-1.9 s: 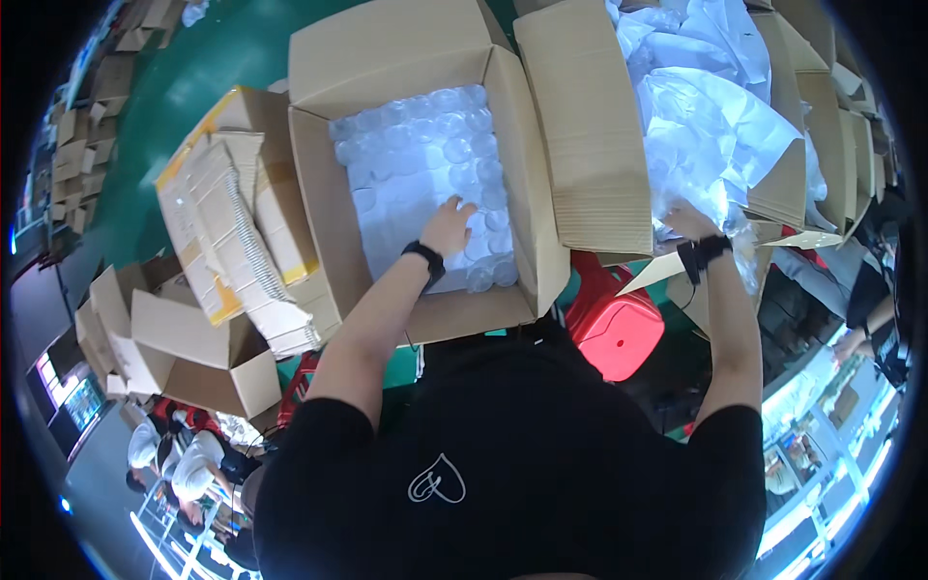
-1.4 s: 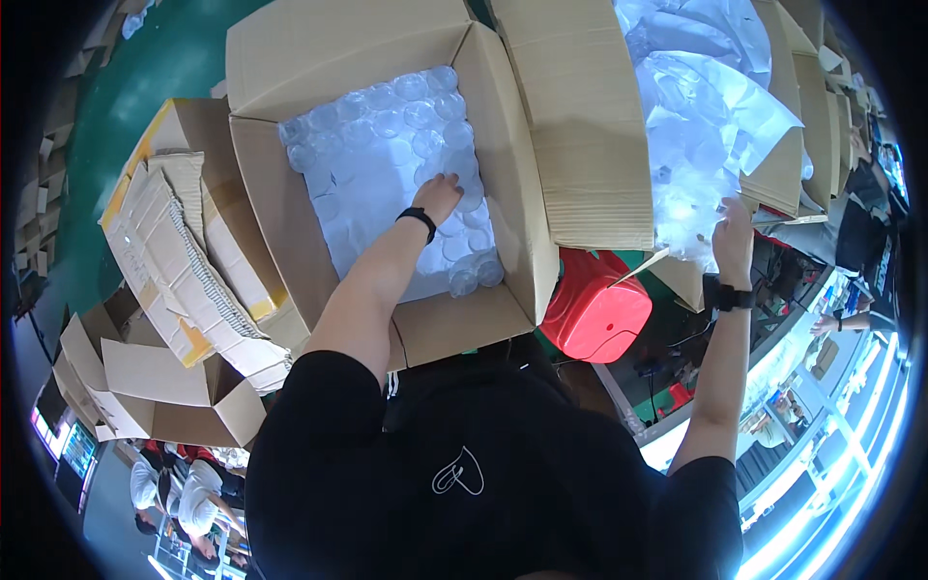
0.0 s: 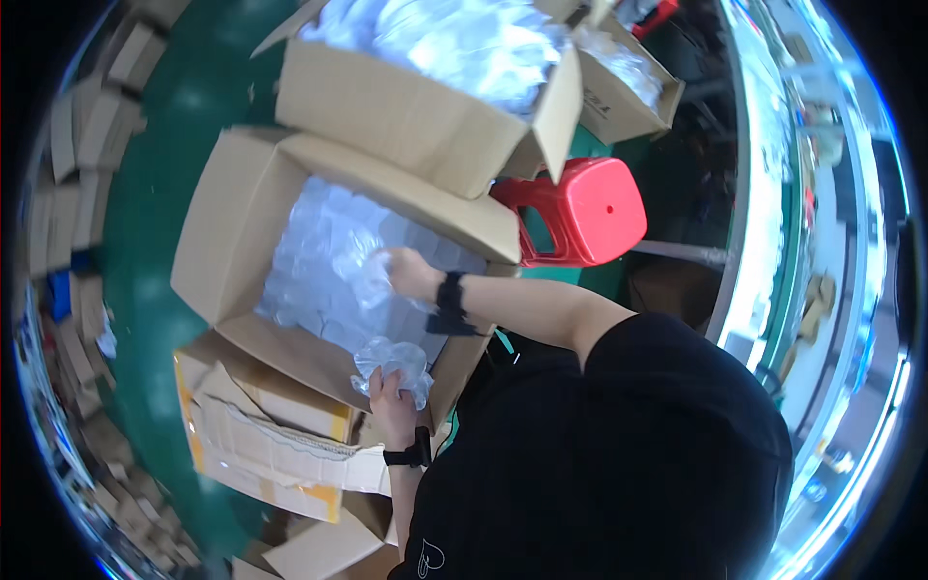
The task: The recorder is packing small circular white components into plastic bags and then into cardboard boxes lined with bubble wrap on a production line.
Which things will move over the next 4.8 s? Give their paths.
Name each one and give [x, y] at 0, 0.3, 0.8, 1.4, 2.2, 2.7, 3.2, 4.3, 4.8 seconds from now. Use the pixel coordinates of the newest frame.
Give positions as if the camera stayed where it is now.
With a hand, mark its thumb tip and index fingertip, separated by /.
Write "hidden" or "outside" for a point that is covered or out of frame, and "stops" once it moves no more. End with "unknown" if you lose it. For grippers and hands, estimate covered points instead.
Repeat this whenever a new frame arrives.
bunch of bagged clear plastic cups: [392, 370] [406, 325] [665, 236] [760, 244] [757, 196] [753, 193] [755, 192] [783, 202] [783, 202]
bunch of bagged clear plastic cups: [362, 265] [574, 254] [734, 334] [742, 346] [775, 303] [771, 236] [760, 221] [757, 210] [766, 216]
left hand: [400, 390]/[397, 372] [404, 343]/[412, 320] [644, 247]/[658, 240] [749, 240]/[752, 236] [760, 176]/[759, 185] [749, 190]/[747, 192] [744, 173]/[749, 172] [783, 197]/[794, 191] [768, 219]/[770, 212]
right hand: [378, 276]/[371, 262] [577, 267]/[567, 253] [732, 343]/[732, 324] [741, 350]/[743, 336] [770, 301]/[772, 307] [767, 237]/[765, 235] [761, 228]/[757, 226] [762, 217]/[755, 213] [765, 224]/[760, 222]

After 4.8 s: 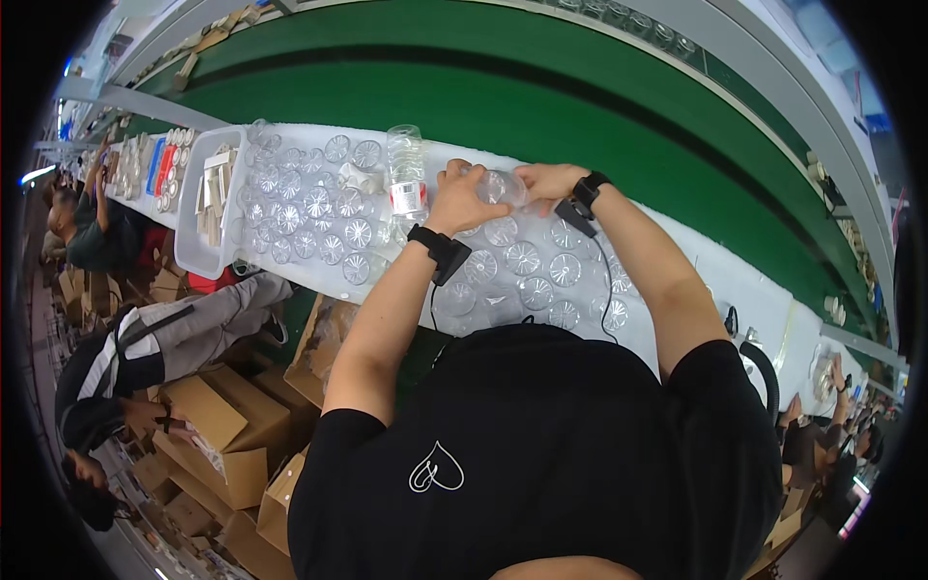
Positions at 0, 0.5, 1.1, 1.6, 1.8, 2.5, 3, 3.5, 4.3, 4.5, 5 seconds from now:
bunch of bagged clear plastic cups: [497, 191] [511, 181] [535, 181] [539, 174] [541, 175] [511, 178] [504, 189] [497, 185] [493, 198] [496, 199] [475, 203]
bunch of clear plastic bags: hidden hidden hidden hidden [542, 169] [560, 155] [543, 169] [498, 172] [518, 205] [527, 194] [517, 158]
left hand: [508, 214]/[485, 173] [518, 200]/[501, 160] [534, 197]/[518, 175] [538, 193]/[519, 178] [540, 190]/[518, 179] [523, 189]/[493, 148] [511, 198]/[495, 165] [502, 196]/[487, 159] [508, 233]/[499, 194] [504, 239]/[496, 201] [481, 222]/[456, 183]
right hand: [515, 198]/[511, 196] [527, 187]/[524, 173] [533, 188]/[539, 184] [541, 162]/[545, 165] [541, 139]/[541, 144] [493, 157]/[497, 150] [490, 178]/[495, 171] [503, 139]/[499, 148] [502, 209]/[505, 207] [541, 154]/[529, 164] [473, 215]/[472, 205]

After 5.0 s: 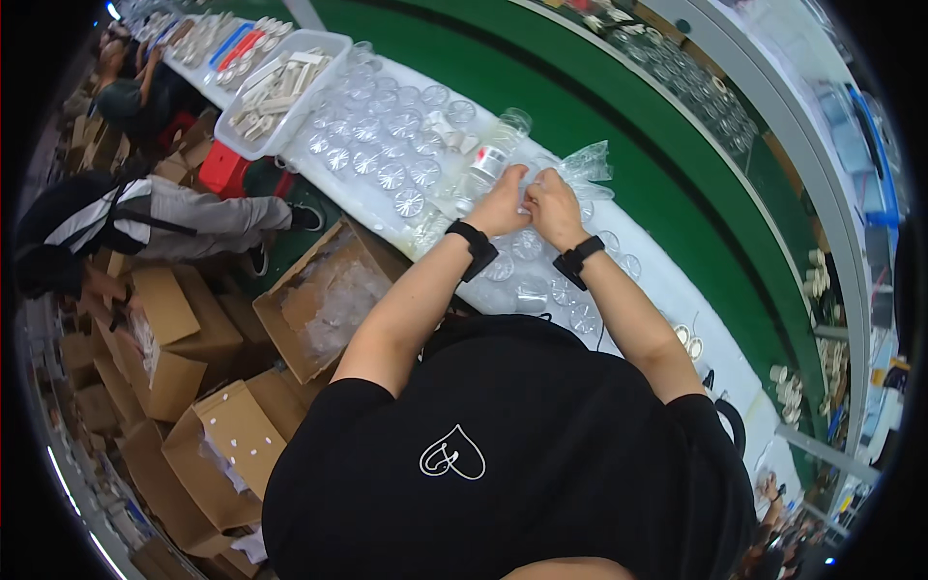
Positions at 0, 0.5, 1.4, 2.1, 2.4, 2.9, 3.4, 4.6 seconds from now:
bunch of bagged clear plastic cups: [510, 265] [510, 265] [510, 265] [510, 265] [510, 265] [510, 265] [481, 266] [498, 259]
bunch of bagged clear plastic cups: [529, 196] [537, 194] [555, 201] stops
bunch of clear plastic bags: [583, 171] [562, 169] [583, 178] [584, 201] [582, 204] [532, 153] [492, 156] [522, 220]
left hand: [529, 213]/[522, 172] [539, 214]/[533, 174] [512, 230]/[512, 210] [677, 429]/[699, 388] [624, 420]/[637, 391] [471, 247]/[469, 205] [488, 250]/[481, 217] [496, 239]/[480, 209]
right hand: [526, 204]/[529, 195] [548, 186]/[547, 191] [533, 241]/[534, 233] [588, 218]/[589, 213] [597, 213]/[589, 206] [502, 219]/[505, 208] [484, 230]/[479, 220] [496, 227]/[499, 211]

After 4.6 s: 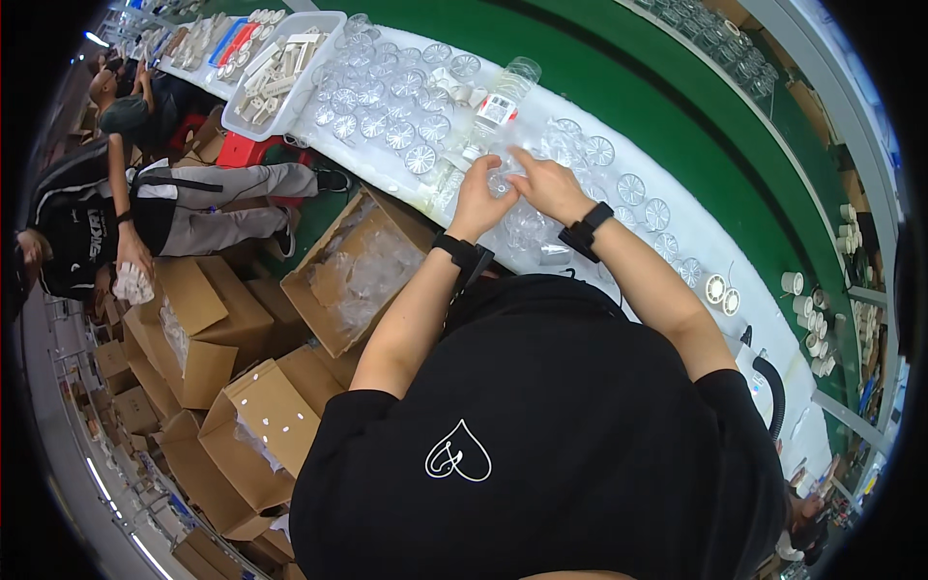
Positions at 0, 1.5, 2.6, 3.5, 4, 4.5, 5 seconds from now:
bunch of bagged clear plastic cups: [515, 206] [515, 213] [550, 249] [542, 221] hidden hidden hidden
bunch of clear plastic bags: [539, 167] [539, 183] [571, 277] [697, 293] [652, 378] [688, 410] [708, 429]
left hand: [516, 190]/[495, 160] [523, 235]/[512, 198] [546, 267]/[555, 228] [545, 268]/[548, 241] [661, 397]/[697, 358] [736, 387]/[737, 388] [726, 430]/[726, 420]
right hand: [513, 175]/[515, 160] [549, 169]/[546, 164] [562, 249]/[565, 237] [730, 294]/[716, 289] [683, 354]/[679, 354] [733, 361]/[731, 345] [700, 441]/[705, 422]

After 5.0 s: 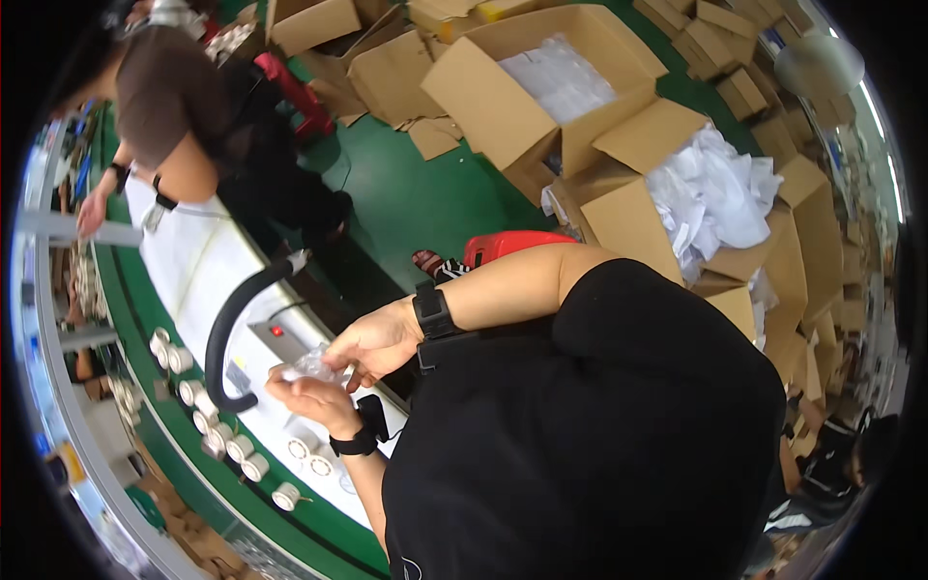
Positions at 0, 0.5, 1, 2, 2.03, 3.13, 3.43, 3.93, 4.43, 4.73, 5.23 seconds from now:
bunch of clear plastic bags: [313, 368] [610, 165] hidden hidden hidden hidden hidden hidden hidden hidden hidden
white round fan component: [255, 467] hidden hidden [297, 490] [295, 491] [338, 404] stops
white round fan component: [233, 525] [233, 525] [233, 525] [233, 525] [233, 525] [233, 525] [277, 505] [305, 503] [302, 461] stops
white round fan component: [221, 524] [221, 524] [221, 524] [221, 524] [221, 524] [221, 524] [221, 524] [221, 524] [247, 513] [265, 512] [258, 474]
white round fan component: [221, 514] [221, 514] [221, 514] [221, 514] [221, 514] [221, 514] [221, 514] [221, 514] [249, 504] [268, 497] [233, 453]
left hand: [285, 367]/[286, 367] [408, 249]/[405, 236] [357, 334]/[352, 327] [307, 489]/[286, 509] [308, 488]/[286, 506] [298, 462]/[272, 480] [291, 484]/[282, 502] [324, 483]/[316, 501] [286, 470]/[274, 486] [306, 467]/[296, 486] [276, 424]/[263, 422]
right hand: [322, 358]/[323, 384] [616, 169]/[609, 160] [641, 193]/[630, 202] [419, 209]/[419, 205] [418, 215]/[418, 211] [452, 284]/[435, 265] [451, 289]/[436, 266] [444, 283]/[433, 264] [447, 281]/[437, 256] [439, 286]/[430, 264] [411, 285]/[421, 284]

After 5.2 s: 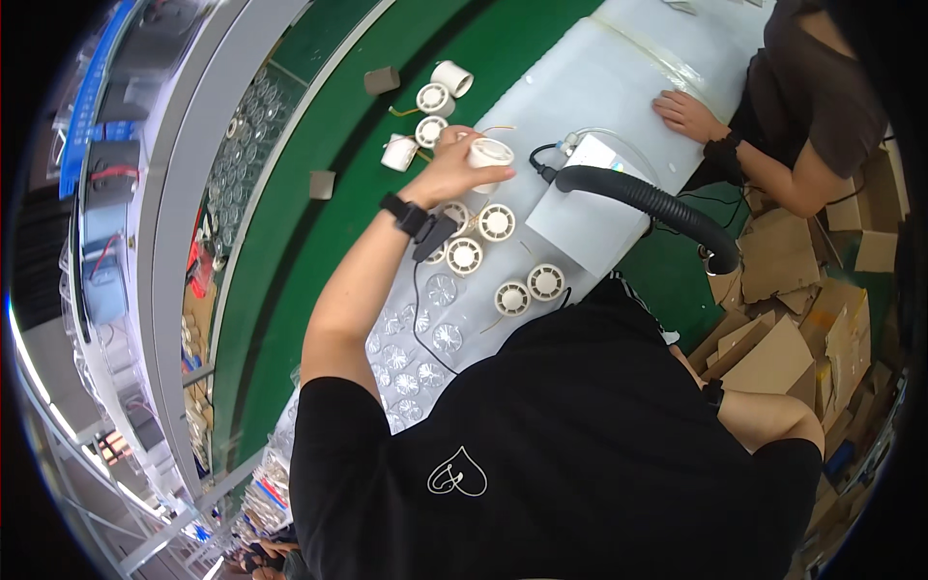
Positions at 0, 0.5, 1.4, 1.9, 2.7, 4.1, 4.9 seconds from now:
white round fan component: [429, 162] [497, 161] [481, 179] stops
white round fan component: [490, 159] [516, 176] [517, 190] stops
white round fan component: [399, 152] [399, 152] [378, 185] [428, 166] [516, 139] stops
white round fan component: [431, 133] [431, 133] [431, 133] [394, 175] [560, 124] stops
white round fan component: [434, 100] [434, 100] [434, 100] [434, 100] [386, 167] [419, 211] [419, 211]
white round fan component: [452, 78] [452, 78] [452, 78] [452, 78] [400, 144] [449, 189] [449, 189]
grey cylindrical component: [381, 80] [381, 80] [381, 80] [381, 80] [381, 80] [303, 180] hidden
off-white cylindrical component: [322, 184] [322, 184] [322, 184] [322, 184] [322, 184] [322, 184] [273, 295]
left hand: [501, 183]/[488, 148] [499, 195]/[508, 148] [400, 194]/[382, 161] [418, 189]/[395, 161] [402, 122]/[375, 125] [320, 167]/[294, 182] [305, 287]/[292, 273]
right hand: [651, 353]/[642, 347] [649, 358]/[645, 352] [654, 350]/[651, 345] [643, 361]/[648, 337] [645, 364]/[649, 348] [672, 297]/[660, 306] [709, 351]/[714, 342]

